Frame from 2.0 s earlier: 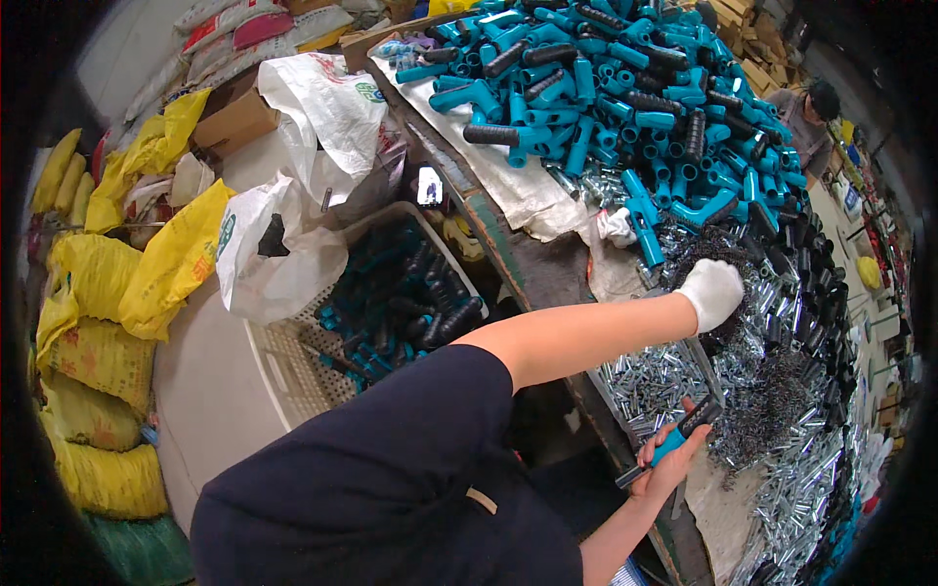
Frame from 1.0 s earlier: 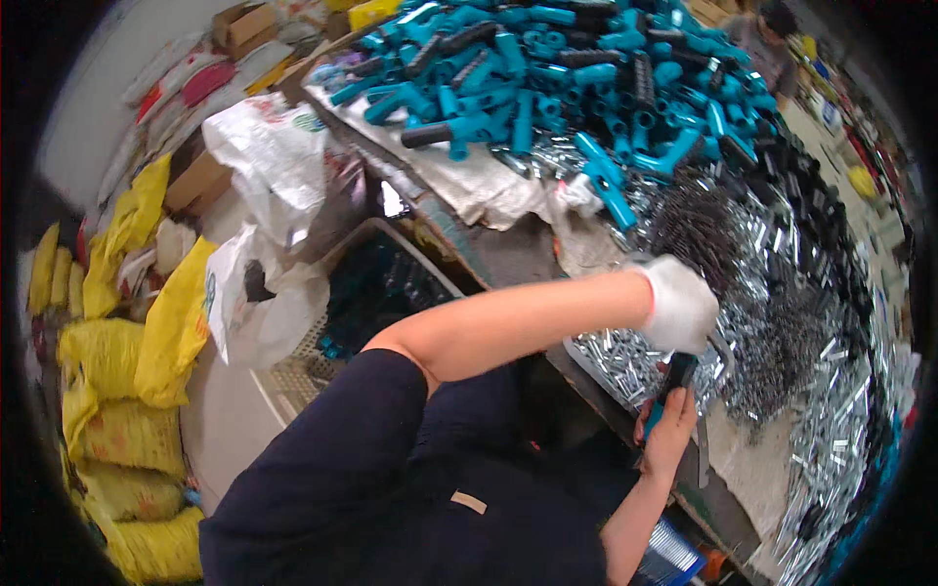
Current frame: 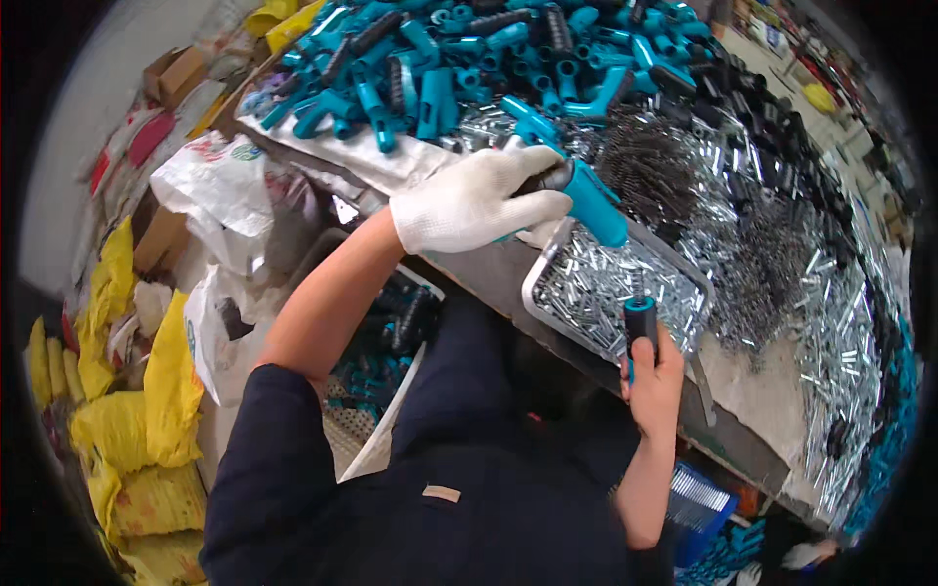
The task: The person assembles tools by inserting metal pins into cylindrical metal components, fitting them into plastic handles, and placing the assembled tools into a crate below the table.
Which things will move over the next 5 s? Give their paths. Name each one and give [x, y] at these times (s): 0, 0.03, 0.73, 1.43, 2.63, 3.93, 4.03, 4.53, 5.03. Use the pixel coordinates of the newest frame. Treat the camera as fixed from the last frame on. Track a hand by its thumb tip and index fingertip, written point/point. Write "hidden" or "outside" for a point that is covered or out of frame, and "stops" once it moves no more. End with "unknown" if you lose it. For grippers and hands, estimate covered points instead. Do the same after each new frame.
teal and black barrel with metal shaft: [640, 334] [641, 334] [632, 372] [654, 362] [664, 375] [716, 408] [715, 407] [688, 364] [693, 362]
teal pistol-grip handle with black grip: [577, 192] [588, 197] [649, 265] [661, 270] [687, 266] [773, 460] [773, 461] [753, 425] [750, 422]
short metal nozzle: hidden hidden hidden hidden hidden hidden [446, 96] [445, 139] [488, 190]
left hand: [552, 196]/[552, 156] [563, 201]/[560, 168] [678, 268]/[665, 247] [726, 215]/[730, 238] [696, 221]/[695, 224] [470, 112]/[460, 113] [449, 104]/[434, 107] [442, 129]/[434, 122] [492, 144]/[480, 134]
right hand: [638, 336]/[632, 331] [638, 338]/[634, 330] [651, 354]/[611, 351] [682, 356]/[640, 353] [683, 361]/[641, 356] [718, 399]/[700, 366] [713, 395]/[697, 364] [678, 346]/[668, 319] [682, 341]/[670, 315]

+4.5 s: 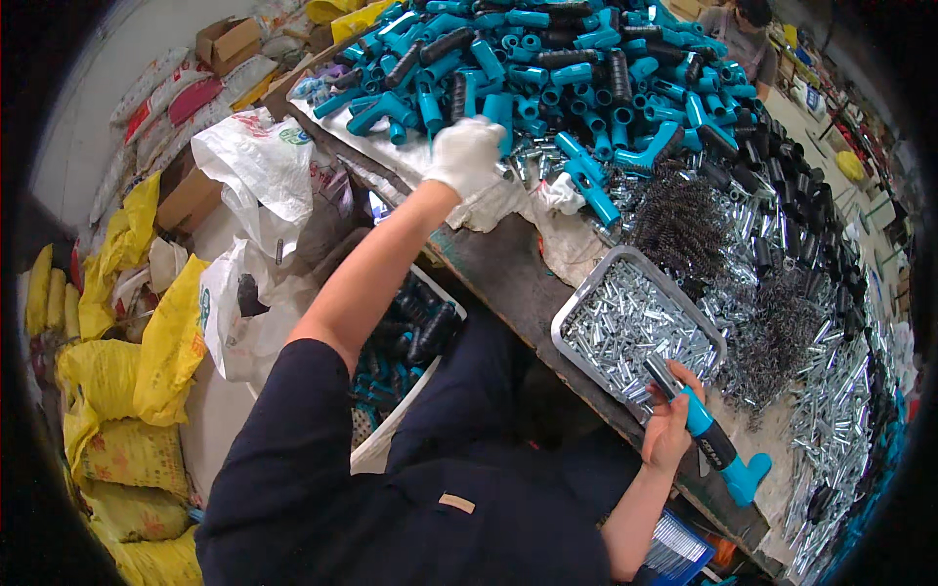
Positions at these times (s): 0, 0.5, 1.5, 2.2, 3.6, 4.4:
teal and black barrel with metal shaft: [693, 415] [697, 413] [689, 452] [701, 455] [698, 482] [636, 488]
teal pistol-grip handle with black grip: [744, 478] [743, 475] [745, 499] [726, 506] [731, 536] [722, 542]
short metal nozzle: [497, 164] [534, 222] [630, 406] [647, 408] [663, 440] [590, 458]
left hand: [496, 154]/[489, 146] [540, 176]/[529, 164] [637, 400]/[621, 398] [647, 426]/[665, 405] [644, 439]/[673, 397] [572, 466]/[597, 463]
right hand: [687, 397]/[680, 370] [691, 392]/[683, 366] [656, 433]/[671, 411] [691, 437]/[691, 414] [694, 457]/[688, 444] [647, 497]/[647, 477]

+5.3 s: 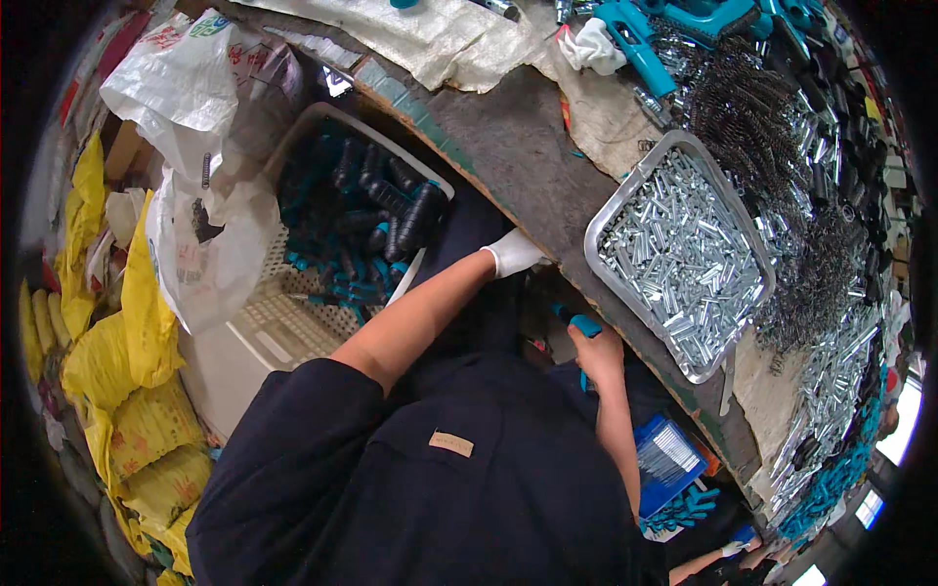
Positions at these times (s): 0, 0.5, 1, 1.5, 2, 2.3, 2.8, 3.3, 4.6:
teal pistol-grip handle with black grip: [583, 328] [553, 289] hidden hidden hidden [563, 342] [577, 324] hidden [565, 315]
left hand: [556, 254]/[561, 240] [568, 273]/[568, 265] [591, 299]/[578, 292] [603, 307]/[582, 303] [614, 307]/[604, 300] [608, 291]/[599, 283] [591, 294]/[590, 281] [588, 285]/[586, 270] [534, 358]/[545, 341]
right hand: [571, 329]/[586, 338] [547, 311]/[564, 302] [548, 302]/[563, 281] [548, 313]/[566, 290] [547, 315]/[566, 289] [546, 334]/[553, 298] [567, 327]/[571, 298] [572, 310]/[575, 289] [569, 319]/[580, 314]

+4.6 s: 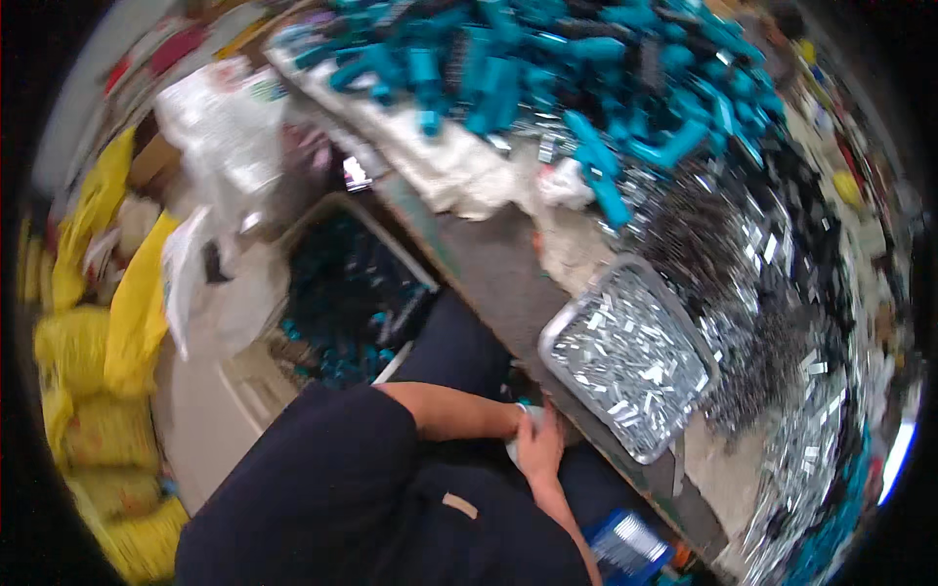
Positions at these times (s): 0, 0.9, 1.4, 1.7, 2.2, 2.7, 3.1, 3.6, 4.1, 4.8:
teal pistol-grip handle with black grip: [531, 413] [538, 424] [543, 431] [315, 392] hidden hidden hidden hidden hidden hidden
left hand: [500, 450]/[511, 436] [549, 457]/[545, 443] [541, 458]/[525, 448] [340, 386]/[334, 380] [358, 402]/[342, 398] [590, 218]/[595, 205] [601, 240]/[613, 231] [596, 259]/[602, 248] [731, 286]/[742, 268] [673, 444]/[684, 420]
right hand: [533, 415]/[545, 412] [539, 430]/[534, 418] [552, 411]/[545, 397] [563, 407]/[543, 397] [551, 408]/[535, 403] [588, 490]/[574, 477] [681, 475]/[676, 468] [756, 441]/[757, 445] [765, 453]/[760, 460] [710, 504]/[709, 503]

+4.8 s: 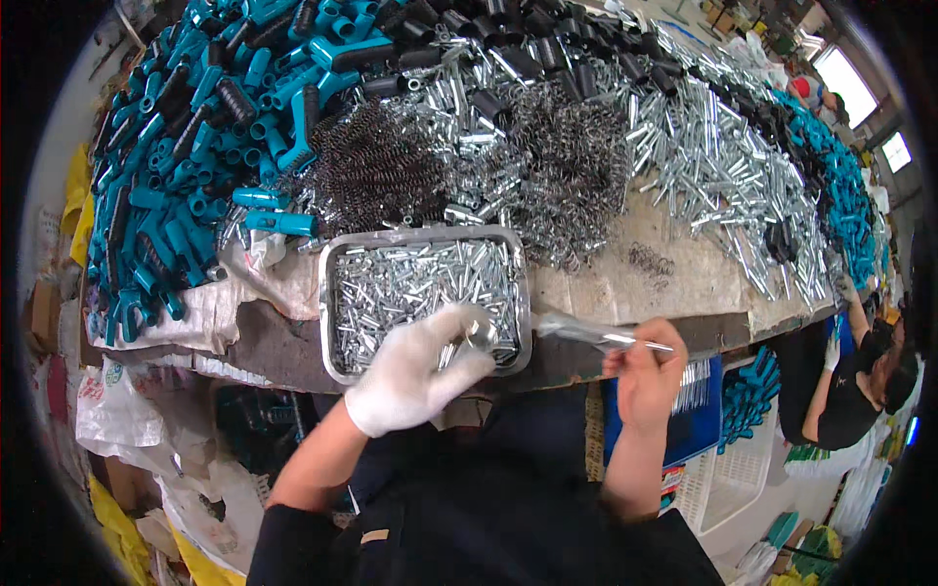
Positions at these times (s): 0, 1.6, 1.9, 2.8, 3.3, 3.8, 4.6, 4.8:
slotted metal cylinder: [476, 335] [433, 329] [442, 319] [447, 153] [469, 152] [476, 153] [517, 155] [491, 129]
small wire spring: hidden [569, 128] [563, 152] [544, 216] [558, 225] [541, 249] [545, 258] [553, 277]
left hand: [483, 354]/[481, 321] [434, 344]/[434, 337] [439, 338]/[442, 326] [479, 172]/[467, 177] [484, 178]/[449, 163] [498, 179]/[466, 166] [519, 177]/[494, 163] [489, 157]/[470, 143]
right hand: [635, 342]/[636, 340] [553, 125]/[559, 114] [538, 123]/[549, 120] [526, 220]/[524, 191] [540, 226]/[534, 208] [522, 244]/[520, 222] [528, 252]/[526, 230] [535, 271]/[540, 237]

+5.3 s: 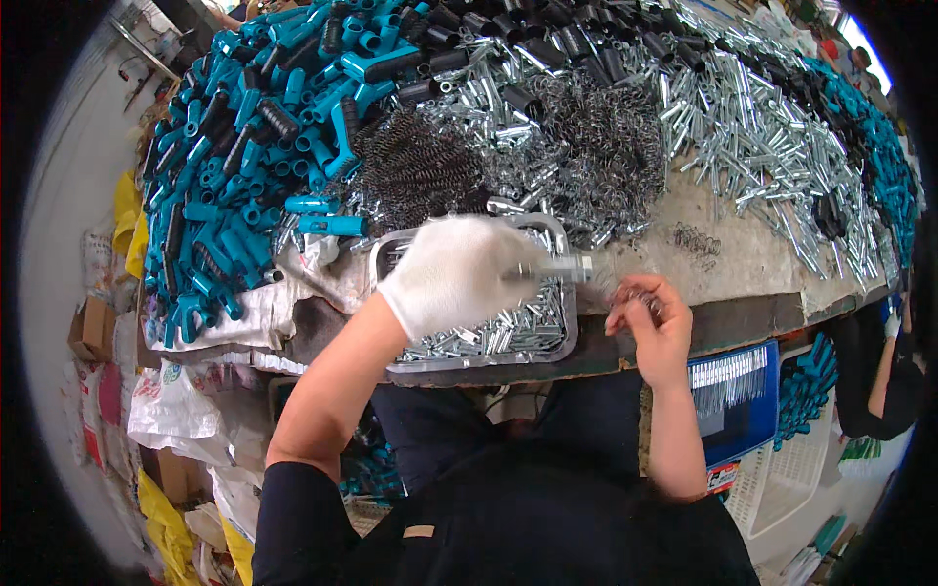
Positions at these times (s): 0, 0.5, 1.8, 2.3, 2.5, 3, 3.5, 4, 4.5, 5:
slotted metal cylinder: [554, 270] [602, 401] [469, 295] [520, 340] [513, 333] [476, 339] [477, 329] [489, 324] [486, 334] [499, 317]
stepped steel pin: hidden hidden [740, 366] [566, 323] [563, 314] [563, 291] [552, 276] [539, 281] [542, 289] hidden
left hand: [531, 278]/[548, 256] [565, 421]/[593, 370] [474, 316]/[481, 316] [528, 363]/[516, 362] [514, 352]/[501, 354] [461, 346]/[468, 353] [465, 333]/[477, 359] [473, 324]/[489, 354] [468, 332]/[490, 363] [470, 338]/[487, 349]
right hand: [627, 300]/[622, 279] [586, 413]/[576, 404] [730, 374]/[726, 379] [557, 337]/[552, 325] [562, 320]/[561, 305] [587, 277]/[582, 267] [559, 262]/[558, 252] [534, 277]/[533, 268] [529, 296]/[533, 262] [538, 274]/[518, 267]

